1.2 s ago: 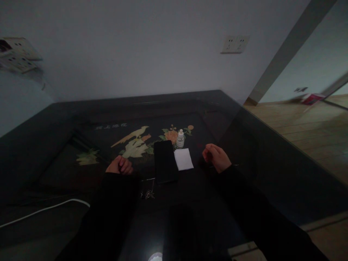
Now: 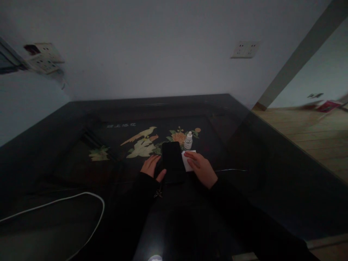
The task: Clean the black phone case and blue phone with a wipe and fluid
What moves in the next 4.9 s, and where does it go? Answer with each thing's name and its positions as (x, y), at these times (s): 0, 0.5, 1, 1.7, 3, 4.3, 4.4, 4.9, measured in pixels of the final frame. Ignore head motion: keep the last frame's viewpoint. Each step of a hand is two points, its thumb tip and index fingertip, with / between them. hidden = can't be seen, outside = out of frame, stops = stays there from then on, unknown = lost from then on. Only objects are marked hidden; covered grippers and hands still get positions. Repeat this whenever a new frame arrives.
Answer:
dark blue smartphone: (173, 162) (173, 162) (172, 162) (173, 162) (173, 161) (167, 162) stops
black phone case with charm: (173, 162) (173, 162) (172, 163) (173, 163) (173, 162) (167, 163) stops
left hand: (164, 170)/(160, 158) (173, 184)/(161, 156) (171, 185)/(160, 156) (171, 185)/(162, 157) (170, 171)/(164, 157) (158, 159)/(156, 156) (158, 158)/(155, 155) (161, 161)/(155, 159)
right hand: (189, 160)/(185, 153) (187, 163)/(181, 154) (186, 166)/(181, 155) (188, 167)/(182, 156) (186, 167)/(180, 161) (194, 168)/(195, 161) (192, 173)/(191, 161) (195, 168)/(190, 154)

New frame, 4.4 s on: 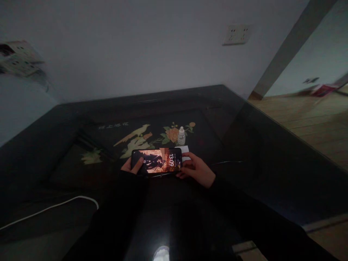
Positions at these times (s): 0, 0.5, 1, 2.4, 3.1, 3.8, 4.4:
dark blue smartphone: (157, 161) (158, 160) (170, 170) (176, 169) (171, 178) (173, 176) (175, 173)
black phone case with charm: (157, 162) (158, 161) (170, 171) (176, 170) (171, 179) (173, 177) (175, 174)
left hand: (145, 157)/(143, 155) (147, 160)/(143, 158) (162, 178)/(163, 166) (152, 171)/(160, 159) (152, 165)/(158, 167) (153, 173)/(158, 168) (155, 182)/(158, 167)
right hand: (181, 170)/(181, 158) (184, 165)/(179, 150) (192, 151)/(185, 145) (183, 157)/(174, 152) (168, 187)/(170, 160) (174, 187)/(171, 161) (176, 183)/(173, 159)

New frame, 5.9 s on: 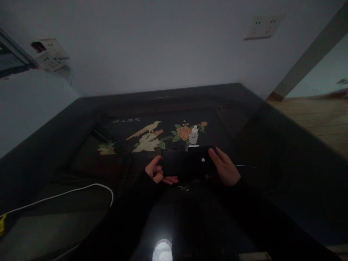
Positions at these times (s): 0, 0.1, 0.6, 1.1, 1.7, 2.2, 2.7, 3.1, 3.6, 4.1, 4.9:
dark blue smartphone: (190, 162) (190, 163) (191, 163) (190, 166) (189, 168) (189, 167) (191, 167) (189, 165) (186, 172) (187, 173) (189, 175)
black phone case with charm: (190, 163) (190, 163) (191, 163) (190, 167) (189, 169) (189, 167) (191, 167) (189, 166) (186, 172) (187, 174) (189, 175)
left hand: (169, 169)/(165, 159) (169, 170)/(166, 158) (167, 170)/(168, 160) (167, 173)/(168, 164) (165, 178)/(169, 165) (164, 177)/(168, 164) unknown

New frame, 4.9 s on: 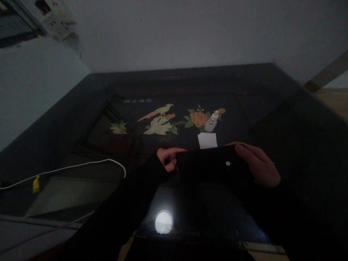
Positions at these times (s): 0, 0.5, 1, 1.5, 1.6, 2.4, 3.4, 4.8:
right hand: (232, 146)/(222, 150) (232, 145)/(222, 148) (232, 145)/(222, 148) (233, 146)/(222, 150) (233, 146)/(222, 149) (233, 145)/(223, 151) (227, 142)/(219, 150) (227, 150)/(230, 159)

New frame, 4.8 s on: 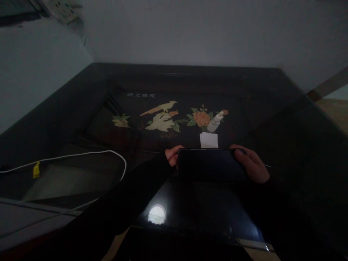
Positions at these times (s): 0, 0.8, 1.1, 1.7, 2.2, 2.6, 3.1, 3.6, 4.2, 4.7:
dark blue smartphone: (211, 165) (205, 153) (203, 153) (200, 151) (198, 151) (200, 152) (205, 151) (195, 145) (168, 145) (171, 136)
black phone case with charm: (211, 166) (205, 152) (204, 152) (200, 150) (198, 151) (202, 146) (211, 132) (204, 146) (216, 149) (199, 145)
left hand: (184, 154)/(188, 154) (182, 145)/(178, 133) (180, 141)/(176, 136) (176, 137)/(172, 135) (176, 141)/(168, 138) (176, 141)/(170, 135) (188, 152)/(179, 124) (179, 136)/(167, 126) (159, 122)/(158, 119) (162, 115)/(160, 113)
right hand: (232, 151)/(232, 160) (227, 152)/(219, 150) (222, 155)/(219, 151) (223, 161)/(215, 153) (222, 158)/(218, 149) (222, 159)/(219, 151) (232, 152)/(229, 145) (220, 166)/(221, 151) (232, 156)/(233, 147) (204, 168)/(203, 154)

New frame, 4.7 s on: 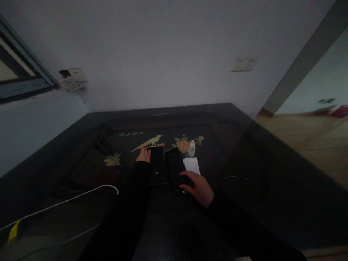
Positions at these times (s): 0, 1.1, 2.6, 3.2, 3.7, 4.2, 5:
black phone case with charm: (176, 169) (169, 157) stops
white bottle cap with applicator: (192, 143) (192, 143) (192, 143) (191, 142) (202, 150) (195, 155) (190, 142)
left hand: (149, 151)/(147, 149) (154, 152)/(151, 146) (193, 151)/(190, 146) (193, 152)/(190, 146) (192, 151)/(189, 145) stops
right hand: (181, 186)/(180, 176) (208, 152)/(205, 153) (192, 143)/(189, 142) (192, 141)/(190, 142) (205, 147)/(203, 146) (197, 153)/(196, 154) (187, 142)/(186, 140)

